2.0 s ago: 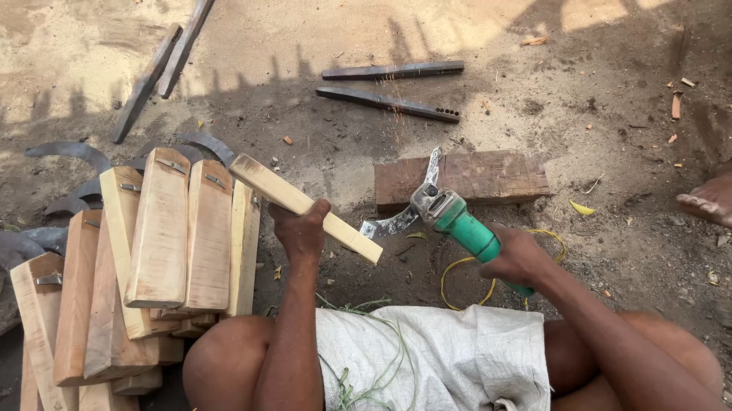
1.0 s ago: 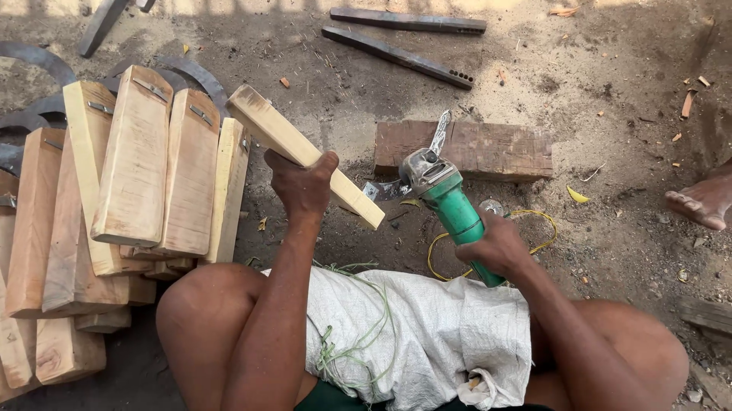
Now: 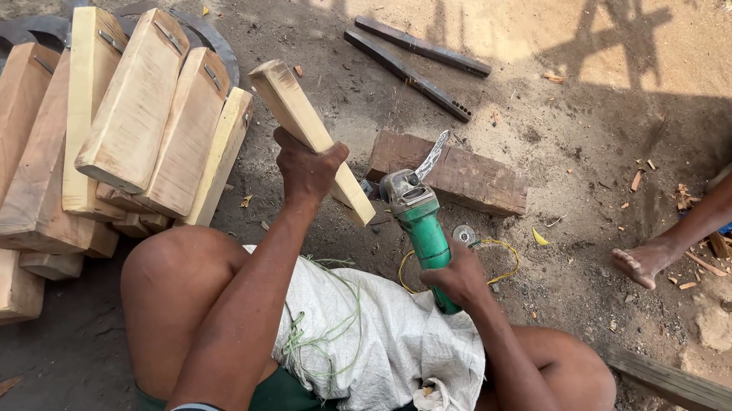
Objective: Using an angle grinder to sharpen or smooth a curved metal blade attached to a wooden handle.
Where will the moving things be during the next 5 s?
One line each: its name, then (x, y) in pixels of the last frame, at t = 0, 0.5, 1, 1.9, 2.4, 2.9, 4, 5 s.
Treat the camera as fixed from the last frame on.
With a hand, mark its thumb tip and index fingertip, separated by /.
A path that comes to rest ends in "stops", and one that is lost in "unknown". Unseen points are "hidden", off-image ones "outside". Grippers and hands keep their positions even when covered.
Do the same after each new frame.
green angle grinder: (424, 234) (442, 227) (443, 224) (561, 207) (580, 203) (588, 213) (517, 212) (468, 225)
curved blade on pale wooden base: (313, 142) (316, 147) (312, 143) (351, 192) (349, 216) (347, 241) (371, 287) (371, 278)
left hand: (343, 149)/(297, 131) (344, 149)/(298, 130) (341, 149)/(295, 129) (316, 168)/(337, 152) unknown
right hand: (427, 278)/(434, 248) (435, 267)/(445, 247) (444, 264)/(455, 236) (536, 233)/(543, 217) (553, 228)/(556, 213) (562, 237)/(567, 217) (504, 245)/(520, 222) (478, 267)/(477, 236)

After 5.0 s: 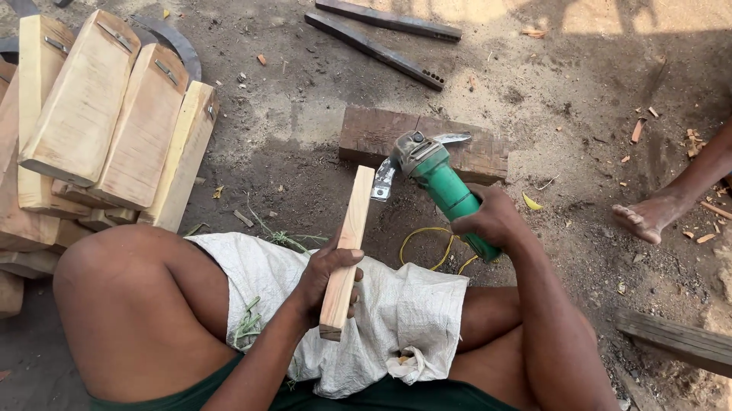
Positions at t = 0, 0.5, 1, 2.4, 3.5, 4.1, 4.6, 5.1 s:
green angle grinder: (446, 191) (445, 186) (437, 198) (430, 199) (423, 189) (485, 164) (443, 172) (455, 174)
curved blade on pale wooden base: (348, 249) (343, 245) (340, 250) (345, 259) (359, 278) (356, 251) (297, 167) (336, 132)
left hand: (360, 260)/(347, 223) (353, 251)/(352, 238) (349, 247)/(348, 243) (356, 252)/(355, 244) (368, 285)/(351, 258) (353, 280)/(323, 217) (185, 136)/(234, 152) (287, 147)/(271, 138)
right hand: (459, 231)/(458, 202) (457, 231)/(454, 198) (454, 239)/(451, 198) (444, 237)/(443, 197) (427, 230)/(437, 197) (471, 197)/(480, 181) (442, 220)/(445, 194) (447, 213)/(454, 189)

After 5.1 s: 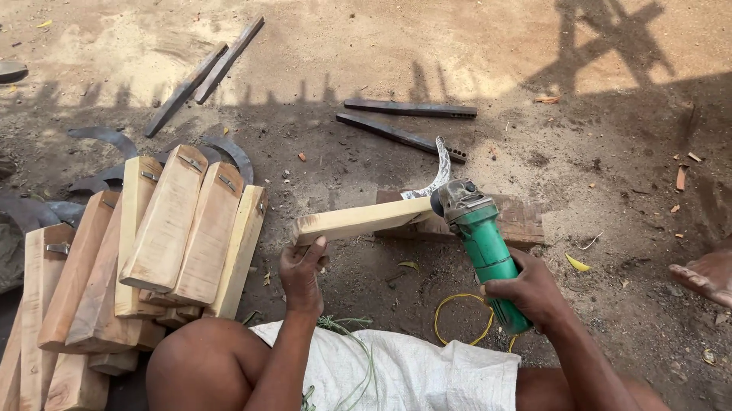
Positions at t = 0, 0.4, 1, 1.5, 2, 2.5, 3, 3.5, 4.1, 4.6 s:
green angle grinder: (485, 248) (499, 247) (454, 272) (507, 231) (463, 281) (510, 222) (501, 268) (475, 280) (498, 255) (508, 256)
curved blade on pale wooden base: (366, 219) (350, 226) (333, 258) (333, 256) (331, 253) (328, 253) (400, 344) (411, 350) (410, 352) (317, 287)
left hand: (324, 241)/(309, 231) (328, 212)/(308, 235) (318, 245)/(297, 240) (323, 245)/(295, 239) (321, 240)/(292, 237) (323, 246)/(288, 237) (412, 410)/(412, 395) outside/(429, 406) outside/(429, 399) (295, 278)/(283, 264)
right hand: (483, 289)/(488, 261) (494, 287)/(498, 259) (469, 316)/(466, 275) (507, 270)/(518, 245) (473, 326)/(474, 296) (514, 261)/(523, 233) (517, 309)/(515, 272) (501, 324)/(487, 291) (504, 295)/(508, 261) (510, 292)/(514, 265)

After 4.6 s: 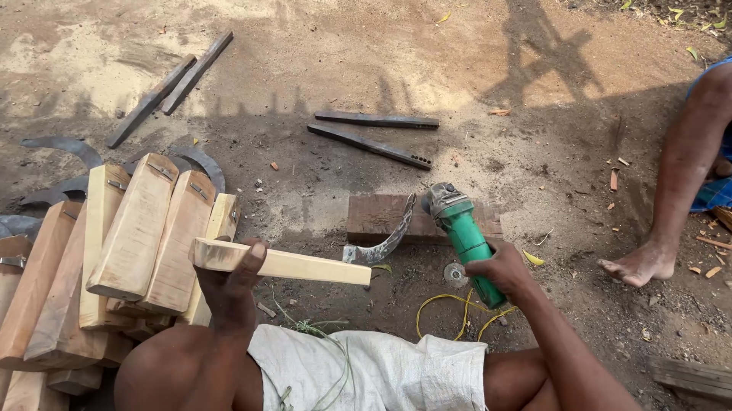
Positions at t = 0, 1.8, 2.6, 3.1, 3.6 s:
green angle grinder: (465, 240) (542, 201) (557, 205) (563, 209) (558, 198)
curved blade on pale wooden base: (286, 264) (431, 174) hidden hidden (351, 164)
left hand: (264, 254)/(251, 243) (658, 311)/(626, 273) unknown
right hand: (468, 272)/(472, 249) (521, 224)/(524, 213) (538, 225)/(539, 214) (550, 221)/(550, 208) (537, 225)/(539, 214)

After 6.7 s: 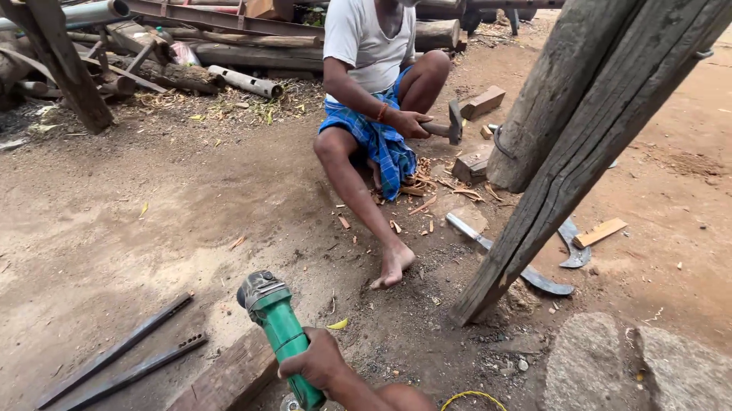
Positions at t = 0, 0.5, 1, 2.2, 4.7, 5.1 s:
green angle grinder: (281, 331) (271, 337) (292, 346) outside (272, 398) outside
right hand: (284, 374)/(286, 351) (275, 374)/(281, 348) (299, 381)/(299, 356) outside/(260, 394) outside/(273, 378) outside/(238, 401)

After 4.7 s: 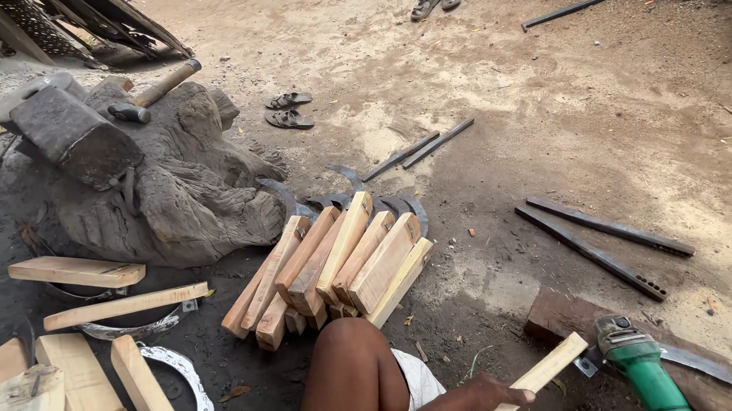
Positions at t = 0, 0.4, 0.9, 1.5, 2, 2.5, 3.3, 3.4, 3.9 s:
green angle grinder: (643, 368) (623, 348) (636, 349) (623, 351) (627, 350) (611, 345) (616, 347) (622, 349) (608, 357)
curved blade on pale wooden base: (546, 371) (501, 357) (498, 351) (488, 349) (488, 349) (478, 353) (479, 360) (479, 368) (477, 362)
left hand: (525, 401)/(510, 406) (510, 366)/(499, 370) (504, 350)/(493, 365) (494, 341)/(481, 362) (498, 339)/(481, 354) (489, 341)/(474, 362) (488, 351)/(475, 377) (490, 352)/(480, 382) (486, 346)/(476, 372)
right hand: (645, 410)/(661, 358) (628, 394)/(645, 339) (646, 406)/(662, 345) (632, 406)/(648, 345) (636, 399)/(651, 342) (619, 389)/(635, 328) (628, 397)/(635, 337) (627, 393)/(640, 340) (618, 405)/(628, 341)

